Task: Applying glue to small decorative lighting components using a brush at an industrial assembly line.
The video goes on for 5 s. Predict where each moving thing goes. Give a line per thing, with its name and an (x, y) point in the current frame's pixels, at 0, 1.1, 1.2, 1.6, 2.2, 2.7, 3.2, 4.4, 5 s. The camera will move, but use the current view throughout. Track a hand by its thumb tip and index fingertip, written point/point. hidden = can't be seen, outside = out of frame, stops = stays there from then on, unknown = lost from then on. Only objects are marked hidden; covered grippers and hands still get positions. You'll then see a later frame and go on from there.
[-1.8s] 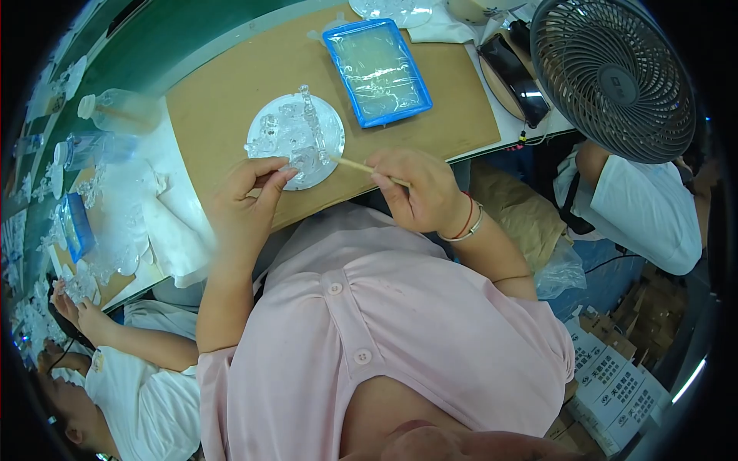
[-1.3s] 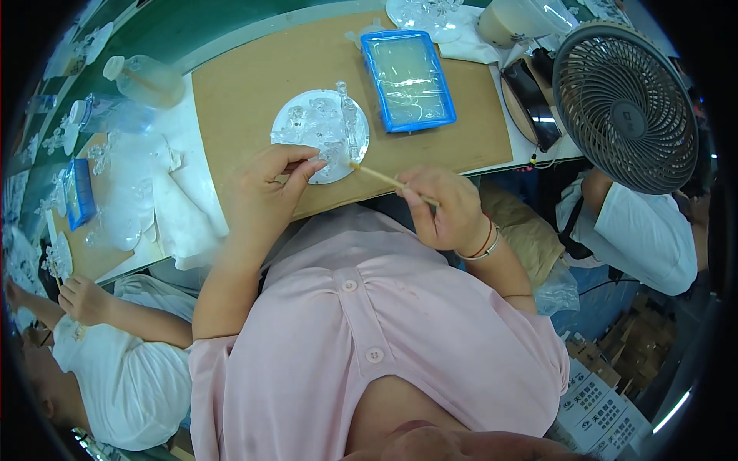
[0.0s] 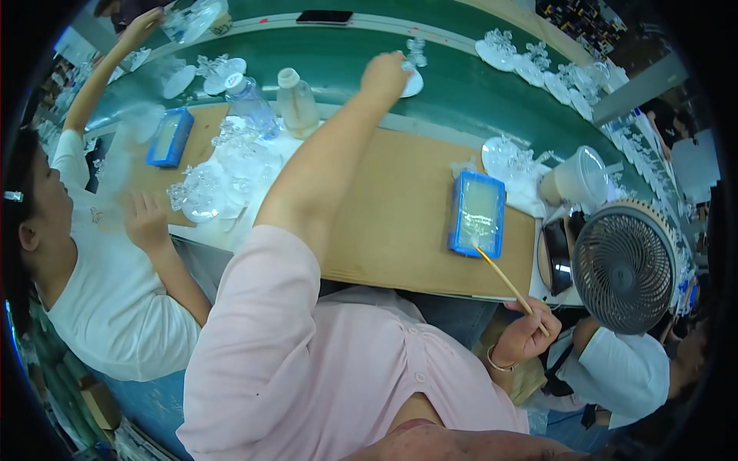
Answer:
wooden glue brush: (511, 288) (521, 279) (519, 287) (525, 299) (499, 257) (503, 256) (524, 269) (431, 268) (425, 254)
clear ornament on white disc: (411, 80) (460, 95) stops
clear ornament on white disc: (224, 74) (275, 26) (306, 6) (411, 202) (393, 229) (399, 230) (400, 234) stops
left hand: (413, 75)/(405, 66) (276, 11)/(261, 15) outside (392, 144)/(417, 139) (372, 211)/(377, 190) (380, 205)/(382, 192) (385, 209)/(386, 195) (384, 210)/(391, 201) (388, 211)/(392, 205)
right hand: (533, 320)/(538, 310) (529, 323)/(544, 309) (535, 326)/(547, 315) (544, 317)/(544, 314) (506, 263)/(510, 259) (516, 259)/(517, 258) (549, 277)/(545, 276) (439, 280)/(443, 275) (436, 258)/(440, 256)

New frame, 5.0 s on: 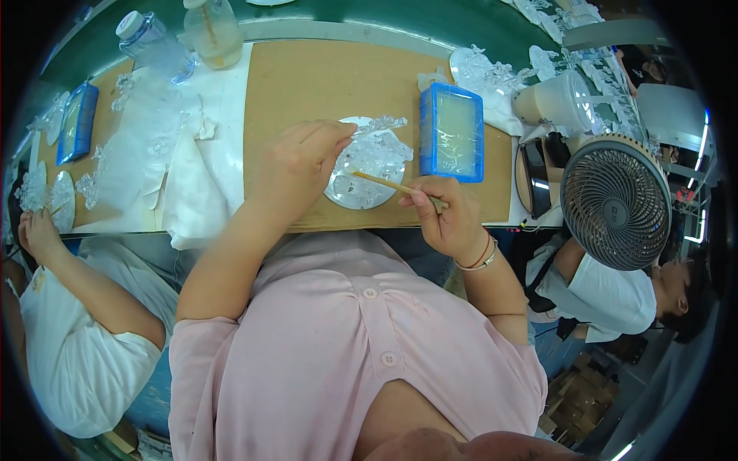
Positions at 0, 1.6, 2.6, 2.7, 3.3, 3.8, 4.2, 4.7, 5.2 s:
wooden glue brush: (399, 188) (446, 165) (430, 219) (422, 226) (424, 224) (431, 215) (423, 230) (419, 229) (411, 222)
left hand: (345, 139)/(350, 131) (337, 137)/(347, 127) (327, 137)/(331, 125) (324, 141)/(329, 128) (311, 178)/(350, 119) (333, 197)/(348, 133) (340, 199)/(349, 134) (341, 196)/(343, 135) (354, 199)/(345, 142)
right hand: (414, 191)/(419, 188) (460, 163)/(458, 162) (440, 231)/(445, 226) (430, 243)/(434, 239) (433, 235)/(438, 231) (443, 224)/(443, 216) (436, 237)/(437, 229) (429, 244)/(429, 237) (426, 236)/(424, 229)

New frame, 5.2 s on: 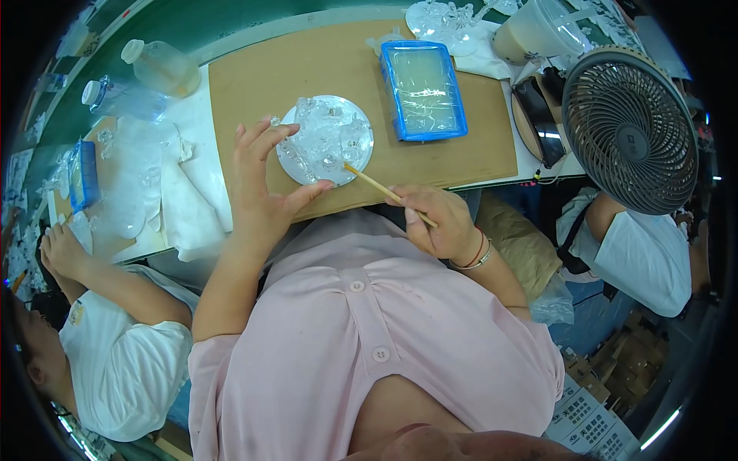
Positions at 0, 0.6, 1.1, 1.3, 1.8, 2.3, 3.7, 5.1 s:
wooden glue brush: (390, 194) (478, 154) (482, 160) (441, 183) (413, 169) (408, 167) (399, 159) (472, 151)
left hand: (325, 182)/(290, 130) (328, 176)/(282, 120) (330, 170)/(290, 121) (334, 174)/(292, 122) (304, 160)/(287, 117) (300, 162)/(287, 142) (305, 181)/(300, 139) (308, 166)/(302, 151)
right hand: (411, 206)/(405, 199) (505, 163)/(497, 154) (505, 176)/(498, 165) (472, 190)/(465, 181) (434, 175)/(427, 171) (427, 175)/(420, 171) (428, 149)/(418, 152) (498, 156)/(488, 151)

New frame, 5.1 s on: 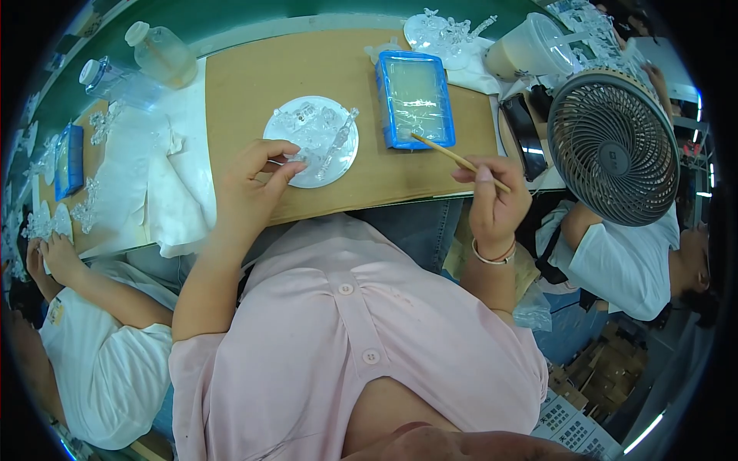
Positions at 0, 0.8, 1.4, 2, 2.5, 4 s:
wooden glue brush: (460, 160) (394, 153) (383, 196) (384, 205) (395, 145) (446, 159)
clear ornament on white disc: (311, 141) (313, 146) (312, 149) (311, 149) (319, 144) outside
clear ornament on white disc: (131, 135) (131, 135) (131, 135) (131, 135) (131, 135) (111, 139)
left hand: (298, 166)/(293, 151) (300, 173)/(302, 162) (312, 173)/(312, 164) (315, 175)/(314, 164) (311, 175)/(311, 166) (108, 125)/(93, 107)
right hand: (484, 167)/(475, 161) (410, 159)/(402, 155) (400, 194)/(392, 191) (400, 208)/(392, 206) (411, 151)/(402, 147) (493, 196)/(491, 178)

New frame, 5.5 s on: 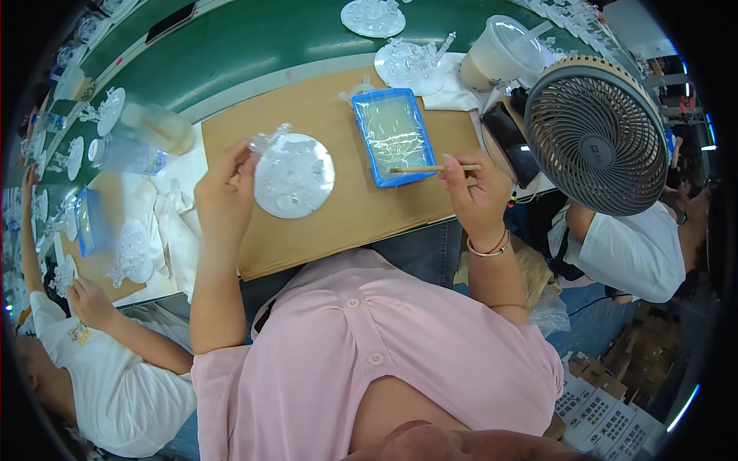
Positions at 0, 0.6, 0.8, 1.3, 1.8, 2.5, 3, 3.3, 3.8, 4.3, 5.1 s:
wooden glue brush: (435, 169) (426, 172) (440, 172) (448, 205) (374, 213) (360, 207) (348, 197) (355, 195) (371, 168) (366, 200) (312, 184)
clear ornament on white disc: (293, 174) (314, 183) (325, 184) (321, 188) (320, 191) (319, 190) (319, 190) (319, 190) (319, 190) (324, 191) (318, 199)
clear ornament on white disc: (110, 111) (110, 111) (110, 111) (110, 111) (110, 111) (190, 55) (210, 49) (229, 62) (237, 116) stops
left hand: (255, 158)/(247, 139) (274, 180)/(269, 167) (288, 178)/(284, 166) (283, 184)/(279, 173) (275, 181)/(270, 167) (181, 40)/(161, 26) (181, 28)/(181, 31) (207, 50)/(211, 46) (298, 174)/(290, 145) (291, 181)/(291, 164) (291, 180)/(293, 163)
right hand: (446, 159)/(450, 160) (434, 167)/(439, 165) (452, 167)/(455, 166) (492, 201)/(483, 200) (383, 218)/(387, 213) (373, 209)/(376, 207) (366, 221)/(366, 212) (375, 213)/(375, 204) (375, 164)/(378, 162) (380, 211)/(379, 206) (310, 180)/(319, 178)

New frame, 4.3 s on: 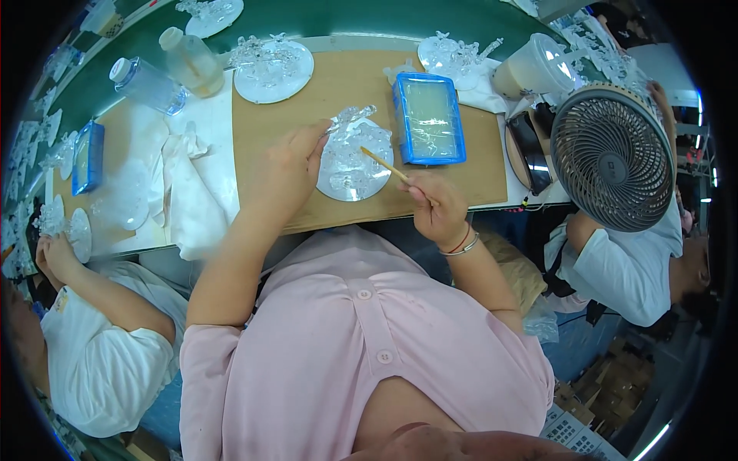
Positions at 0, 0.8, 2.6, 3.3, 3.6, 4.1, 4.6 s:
wooden glue brush: (395, 173) (351, 143) (397, 183) (408, 158) (406, 165) (410, 192) (411, 208)
clear ornament on white disc: (353, 158) (346, 165) (352, 159) (336, 177) stops
left hand: (322, 140)/(326, 124) (324, 139)/(329, 121) (317, 147)/(318, 130) (284, 184)/(311, 134) (289, 188)/(327, 136) (281, 182)/(317, 139) (284, 184)/(309, 142)
right hand: (408, 187)/(407, 181) (351, 138)/(360, 138) (404, 192)/(410, 190) (421, 147)/(421, 151) (420, 175)/(419, 170) (425, 207)/(424, 200) (425, 216)/(425, 211)

